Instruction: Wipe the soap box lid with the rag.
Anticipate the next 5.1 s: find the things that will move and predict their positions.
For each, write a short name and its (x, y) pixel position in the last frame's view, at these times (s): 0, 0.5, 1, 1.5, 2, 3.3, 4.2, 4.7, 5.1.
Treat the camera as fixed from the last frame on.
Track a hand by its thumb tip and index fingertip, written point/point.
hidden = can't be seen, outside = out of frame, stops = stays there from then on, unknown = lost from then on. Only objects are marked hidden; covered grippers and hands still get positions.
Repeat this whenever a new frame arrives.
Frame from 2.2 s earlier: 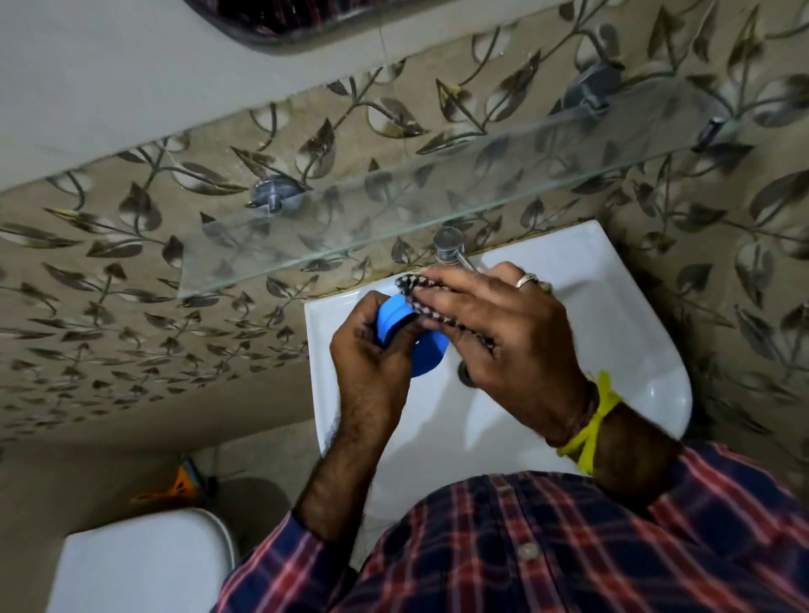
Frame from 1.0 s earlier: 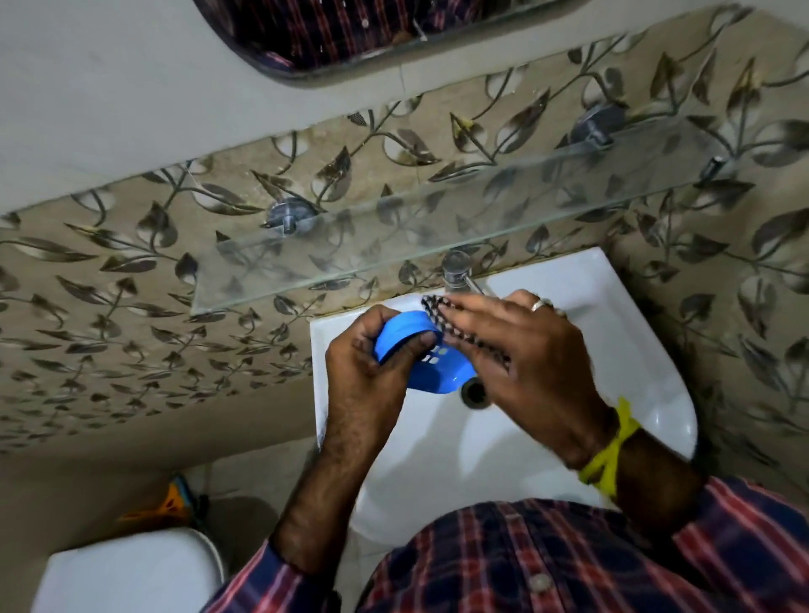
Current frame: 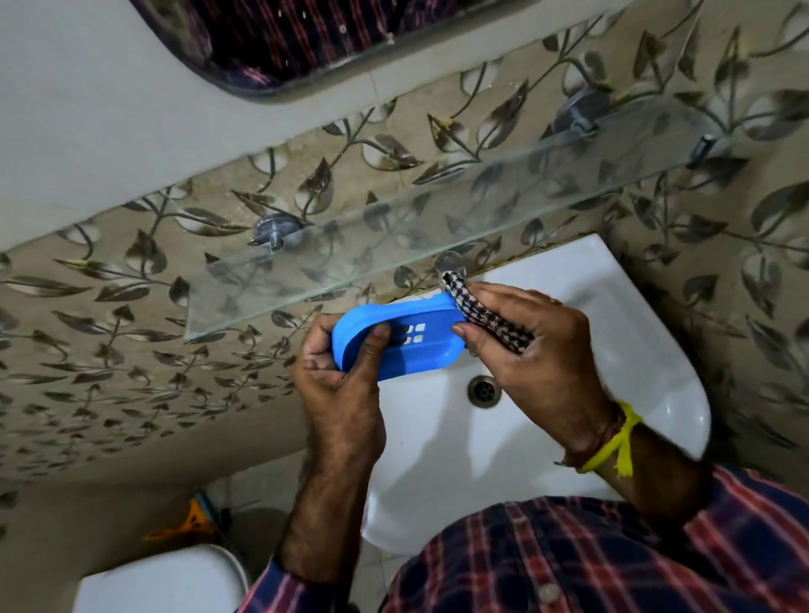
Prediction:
blue slotted soap box lid: (402, 336) (456, 317) (421, 324) (456, 353) (464, 356) (438, 339) (458, 366) (453, 366) (433, 359)
black and white checkered rag: (485, 316) (525, 302) (486, 357) (464, 325) (471, 343) (484, 388) (464, 338) (482, 336) (476, 357)
left hand: (386, 324)/(371, 329) (434, 313)/(440, 324) (368, 304)/(411, 297) (393, 309)/(441, 278) (416, 304)/(462, 286) (390, 286)/(471, 306) (419, 315)/(461, 300) (408, 320)/(449, 307) (389, 318)/(432, 304)
right hand: (460, 320)/(464, 282) (536, 284)/(520, 267) (495, 345)/(483, 328) (462, 326)/(436, 299) (471, 348)/(443, 321) (490, 375)/(464, 370) (473, 343)/(450, 310) (476, 334)/(471, 317) (471, 357)/(461, 339)

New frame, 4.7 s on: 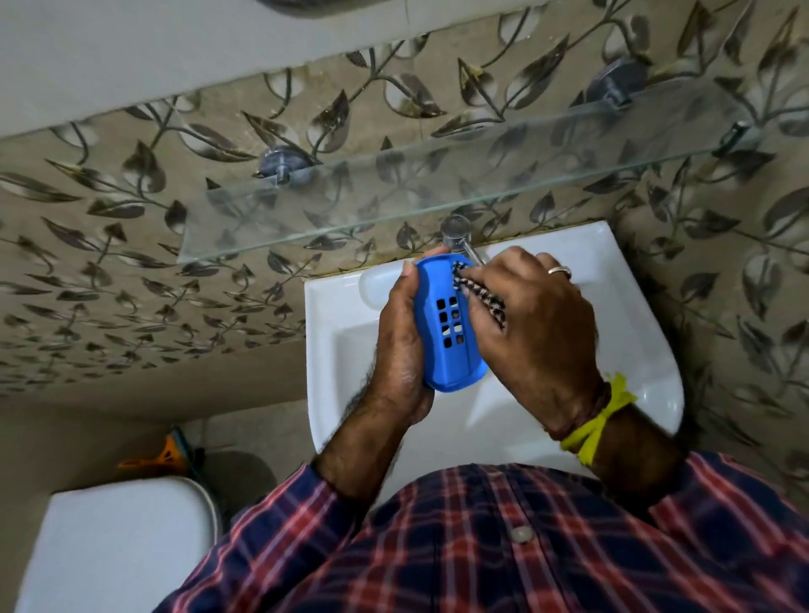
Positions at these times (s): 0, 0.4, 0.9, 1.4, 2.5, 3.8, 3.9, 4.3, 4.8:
blue slotted soap box lid: (449, 322) (430, 313) (417, 303) (432, 301) (463, 339) (412, 297) (419, 265) (426, 204) (403, 176)
black and white checkered rag: (483, 296) (473, 316) (466, 335) (466, 351) (497, 289) (484, 369) (491, 356) (523, 332) (516, 326)
left hand: (411, 269)/(453, 264) (393, 265)/(436, 260) (381, 252)/(424, 249) (400, 246)/(435, 238) (454, 278)/(476, 268) (432, 311)/(398, 282) (444, 298)/(393, 246) (448, 252)/(393, 146) (424, 211)/(363, 102)
right hand: (477, 293)/(475, 275) (468, 316)/(461, 297) (460, 335)/(450, 318) (479, 351)/(462, 342) (483, 289)/(474, 282) (471, 319)/(446, 325) (476, 302)/(449, 305) (511, 276)/(484, 285) (499, 276)/(481, 284)

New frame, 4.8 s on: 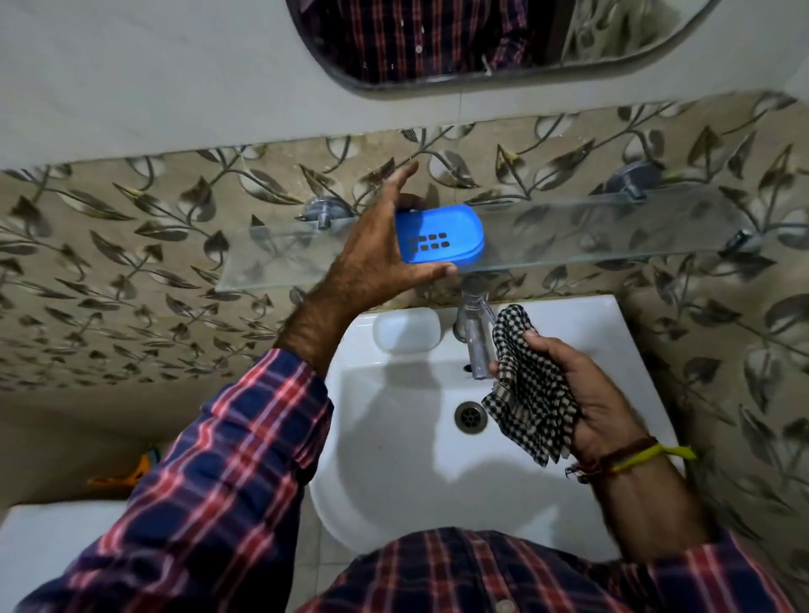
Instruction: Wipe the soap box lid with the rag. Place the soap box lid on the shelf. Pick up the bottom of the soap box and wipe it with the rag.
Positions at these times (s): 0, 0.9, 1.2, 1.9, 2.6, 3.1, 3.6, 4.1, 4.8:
black and white checkered rag: (531, 389) (522, 396) (531, 396) (528, 407) (510, 419) (487, 413) (498, 423) (502, 440) (507, 439)
white soap box bottom: (407, 330) (407, 330) (411, 326) (472, 380) (549, 444) (495, 408) (497, 384) (507, 392) (523, 384)
left hand: (454, 271)/(410, 170) (407, 362)/(374, 306) (412, 366)/(386, 321) (382, 395)/(431, 360) (453, 368)/(471, 355) (445, 348)/(486, 354) (449, 335)/(487, 339) (436, 333)/(495, 348) (445, 323)/(490, 341)
right hand: (518, 339)/(500, 345) (507, 345)/(500, 350) (519, 347)/(517, 351) (512, 374)/(524, 375) (472, 369)/(480, 369) (458, 354)/(458, 342) (466, 361)/(459, 355) (465, 387)/(456, 378) (463, 402)/(456, 394)

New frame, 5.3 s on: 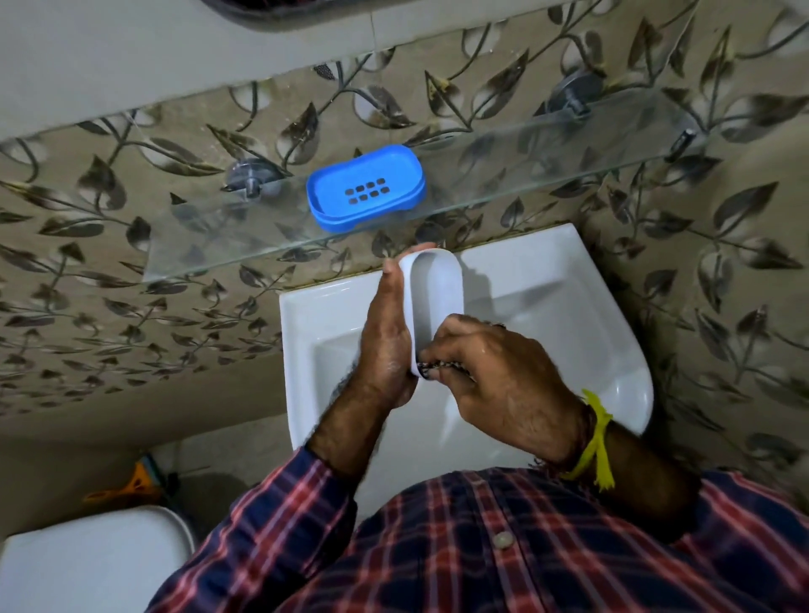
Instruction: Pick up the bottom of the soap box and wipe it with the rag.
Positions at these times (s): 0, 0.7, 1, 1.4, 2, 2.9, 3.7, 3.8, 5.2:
black and white checkered rag: (442, 368) (434, 361) (429, 369) (510, 374) (481, 377) (478, 384) (511, 380) (505, 374) (453, 371)
white soap box bottom: (434, 310) (426, 305) (419, 315) (444, 313) (435, 321) (433, 315) (451, 331) (447, 329) (444, 315)
left hand: (395, 263)/(441, 267) (388, 243)/(430, 256) (387, 251)/(424, 277) (451, 323)/(433, 264) (401, 269)/(442, 264) (395, 254)/(446, 262) (465, 352)/(445, 287) (454, 339)/(436, 279) (396, 267)/(459, 283)
right hand: (428, 365)/(417, 366) (448, 364)/(427, 362) (445, 367)/(435, 363) (462, 334)/(457, 325) (433, 330)/(424, 316) (430, 342)/(421, 336) (455, 331)/(452, 322) (448, 327)/(441, 318) (447, 369)/(429, 369)

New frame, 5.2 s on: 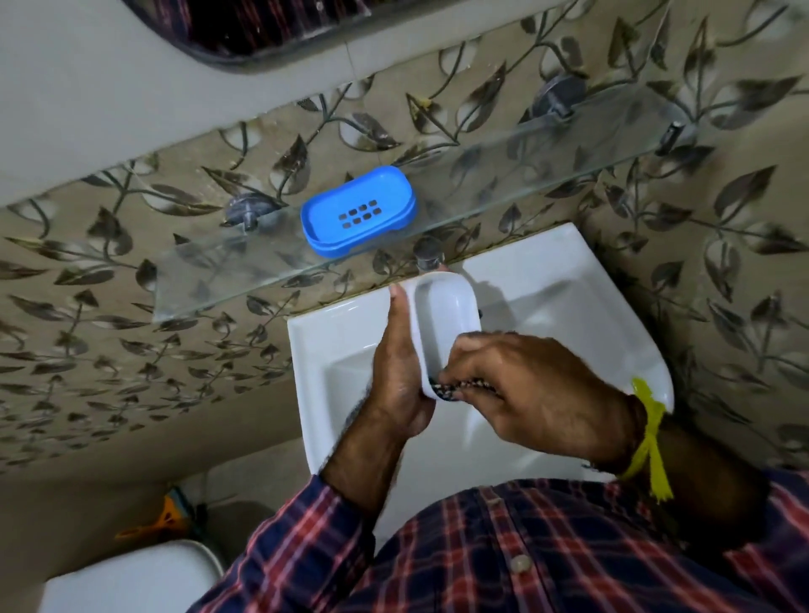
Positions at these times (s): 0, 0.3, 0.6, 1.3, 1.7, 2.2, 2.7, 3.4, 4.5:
black and white checkered rag: (458, 386) (463, 317) (447, 329) (447, 349) (434, 386) (435, 368) (440, 328) (442, 319) (455, 363)
white soap box bottom: (445, 330) (459, 348) (457, 349) (456, 350) (445, 338) (433, 331) (439, 335) (443, 349) (448, 345)
left hand: (393, 286)/(457, 296) (415, 295)/(478, 295) (412, 299)/(478, 298) (407, 301)/(474, 307) (395, 295)/(457, 306) (376, 292)/(443, 297) (385, 292)/(458, 292) (400, 305)/(455, 293) (419, 292)/(449, 292)
right hand: (451, 384)/(434, 385) (452, 317)/(440, 301) (461, 353)/(436, 342) (461, 359)/(438, 352) (452, 385)/(425, 397) (454, 372)/(422, 368) (453, 337)/(437, 325) (460, 332)/(443, 314) (469, 362)/(450, 355)

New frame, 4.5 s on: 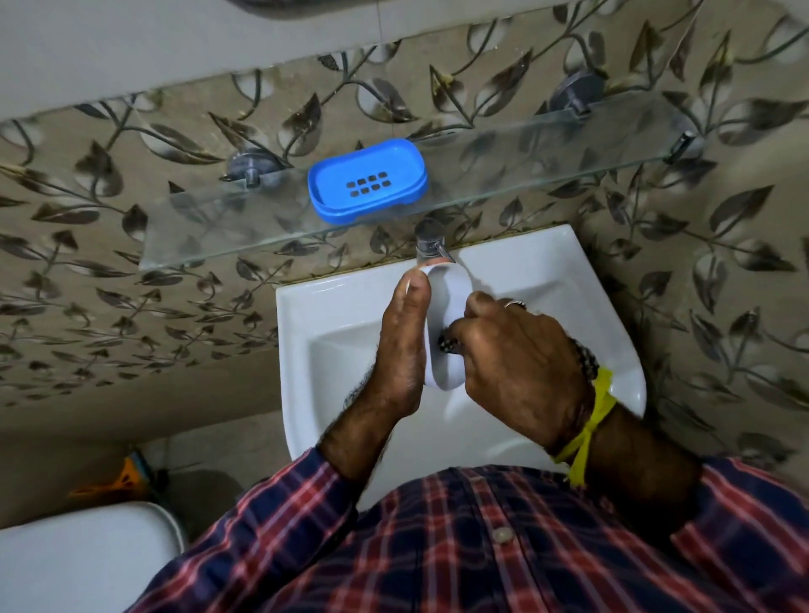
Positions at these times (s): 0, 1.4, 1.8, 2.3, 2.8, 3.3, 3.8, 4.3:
black and white checkered rag: (450, 344) (541, 347) (581, 340) (450, 309) (403, 329) (387, 319) (407, 307) (438, 311)
white soap box bottom: (445, 325) (413, 302) (384, 298) (421, 352) (403, 348) (393, 341) (396, 343) (400, 335)
left hand: (424, 268)/(450, 274) (386, 247)/(408, 265) (349, 249)/(367, 255) (437, 325)/(434, 306) (386, 342)/(393, 330) (378, 330)/(386, 321) (365, 334)/(382, 315) (382, 324)/(390, 308)
right hand: (464, 343)/(445, 335) (447, 360)/(411, 364) (490, 351)/(453, 357) (452, 311)/(431, 285) (435, 335)/(405, 323) (429, 321)/(394, 316) (440, 312)/(411, 300) (437, 303)/(427, 283)

